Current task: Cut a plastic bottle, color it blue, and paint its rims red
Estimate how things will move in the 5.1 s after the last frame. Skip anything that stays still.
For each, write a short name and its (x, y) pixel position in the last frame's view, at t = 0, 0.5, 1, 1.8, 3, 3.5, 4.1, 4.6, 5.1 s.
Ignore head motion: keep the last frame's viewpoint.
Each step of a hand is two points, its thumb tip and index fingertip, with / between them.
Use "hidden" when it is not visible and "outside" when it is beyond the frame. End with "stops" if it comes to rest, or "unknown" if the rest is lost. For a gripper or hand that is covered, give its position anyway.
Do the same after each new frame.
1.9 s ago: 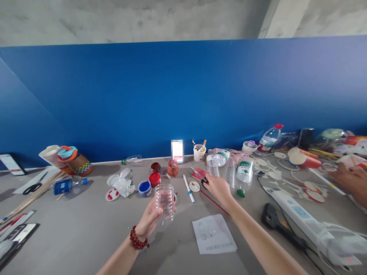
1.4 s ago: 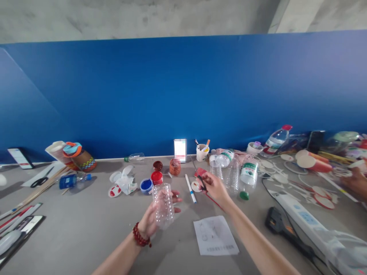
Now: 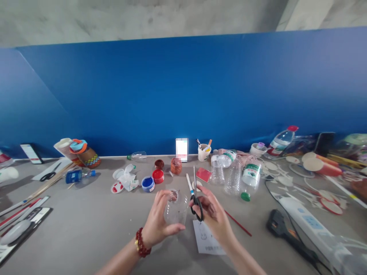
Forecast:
clear cut plastic bottle bottom: (175, 210) (184, 214) (196, 210) (193, 215) (196, 211) (200, 212) (192, 207) (185, 208) (177, 207)
black-handled scissors: (196, 201) (198, 212) (213, 204) (210, 207) (212, 202) (216, 204) (206, 201) (198, 203) (196, 197)
left hand: (185, 229)/(177, 201) (191, 237)/(184, 198) (163, 201)/(163, 190) (168, 205)/(171, 209) unknown
right hand: (196, 205)/(196, 188) (187, 221)/(190, 195) (204, 209)/(201, 188) (202, 216)/(197, 192) (204, 211)/(199, 188) (207, 211)/(203, 190) (196, 205)/(195, 190) (187, 208)/(188, 192) (190, 197)/(197, 194)

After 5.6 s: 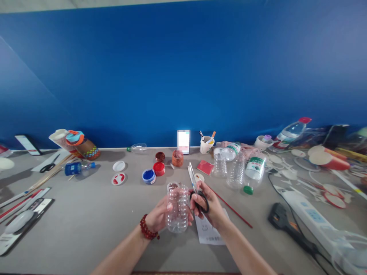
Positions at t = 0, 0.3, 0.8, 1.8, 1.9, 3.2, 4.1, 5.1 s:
clear cut plastic bottle bottom: (177, 208) (176, 213) (174, 207) (168, 195) (167, 194) (169, 198) (177, 204) (174, 205)
black-handled scissors: (196, 193) (195, 197) (191, 197) (192, 190) (193, 190) (203, 197) (192, 187) (189, 183)
left hand: (173, 206)/(189, 193) (171, 212)/(190, 196) (170, 206)/(185, 193) (162, 190)/(175, 180) (160, 190)/(174, 180) (163, 195)/(174, 184) (170, 204)/(182, 192) (165, 211)/(180, 194)
right hand: (192, 194)/(198, 192) (190, 200)/(195, 195) (191, 206)/(193, 197) (192, 201)/(194, 195) (194, 201)/(196, 195) (203, 203)/(206, 199) (194, 199)/(192, 189) (199, 196)/(197, 194)

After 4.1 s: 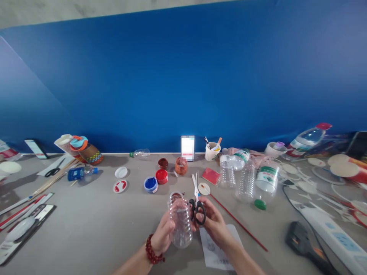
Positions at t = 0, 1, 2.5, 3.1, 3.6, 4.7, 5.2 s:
clear cut plastic bottle bottom: (180, 221) (176, 222) (169, 229) stops
white paper with sketches: (220, 249) (220, 249) (216, 245) (208, 232) (213, 230) stops
long red paintbrush: (237, 221) (237, 221) (237, 221) (237, 221) (237, 221) (235, 209) (236, 208)
left hand: (172, 221)/(186, 206) (166, 230)/(183, 209) (154, 236)/(180, 213) stops
right hand: (199, 215)/(197, 202) (204, 212)/(202, 209) (227, 267)/(213, 225) (219, 252)/(205, 216) (212, 222)/(208, 214) (231, 203)/(230, 207) (228, 201)/(226, 205)

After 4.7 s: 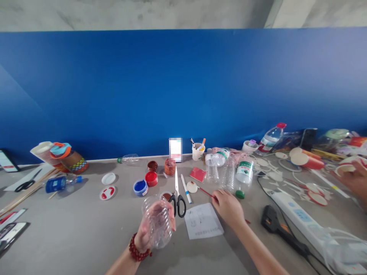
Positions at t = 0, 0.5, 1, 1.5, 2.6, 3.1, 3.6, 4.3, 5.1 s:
clear cut plastic bottle bottom: (157, 222) (157, 221) (158, 222) (159, 221) (160, 222) (160, 222) (160, 223) (160, 222) (174, 228)
left hand: (143, 231)/(168, 207) (143, 229)/(168, 206) (143, 229)/(167, 206) (145, 228)/(168, 206) (146, 230)/(168, 207) (146, 229)/(169, 206) (145, 230)/(169, 207) (146, 230)/(169, 207) (169, 265)/(181, 218)
right hand: (216, 196)/(215, 200) (213, 195)/(212, 199) (213, 195)/(212, 198) (215, 195)/(214, 198) (214, 193)/(209, 194) (213, 193)/(209, 191) (215, 193)/(209, 193) (213, 193)/(208, 192) (180, 207)/(179, 207)

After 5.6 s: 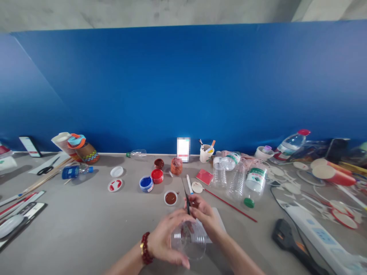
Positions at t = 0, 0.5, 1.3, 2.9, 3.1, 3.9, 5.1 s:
clear cut plastic bottle bottom: (189, 240) (174, 223) (189, 205) (191, 207) (190, 208) (174, 207) (175, 222)
black-handled scissors: (188, 202) (202, 206) (202, 210) (205, 205) (206, 207) (204, 209) (211, 219)
left hand: outside/(197, 225) (182, 225)/(181, 198) (199, 201)/(205, 193) unknown
right hand: (190, 208)/(188, 201) (201, 216)/(191, 205) (191, 217)/(188, 201) (197, 208)/(189, 199) (197, 209)/(189, 201) (192, 216)/(191, 210) (207, 223)/(220, 223)

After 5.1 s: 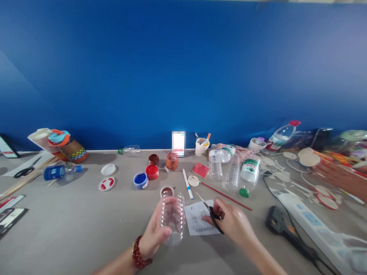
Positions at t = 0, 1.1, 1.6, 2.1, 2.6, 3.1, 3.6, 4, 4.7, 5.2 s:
clear cut plastic bottle bottom: (173, 218) (178, 222) (180, 228) (180, 230) (177, 228) (185, 248) (189, 257) (188, 260) (171, 223) (175, 238)
black-handled scissors: (211, 212) (224, 218) (220, 227) (229, 242) stops
white marker with blue band: (188, 184) (188, 184) (188, 184) (186, 183) (191, 184) (195, 204) (190, 212) (202, 220) (213, 204) (199, 215)
left hand: (168, 230)/(176, 202) (176, 230)/(183, 208) (177, 242)/(185, 212) (179, 261)/(186, 218) (177, 250)/(184, 211) outside/(195, 242) outside/(197, 256) outside/(199, 270) (172, 254)/(169, 207) (184, 223)/(177, 226)
right hand: (205, 215)/(218, 215) (227, 218)/(228, 218) (227, 225)/(226, 222) (190, 191)/(191, 193) (197, 194)/(200, 197) (187, 208)/(188, 211) (180, 214)/(184, 220) (187, 220)/(191, 227) (207, 194)/(208, 203) (184, 204)/(186, 217)

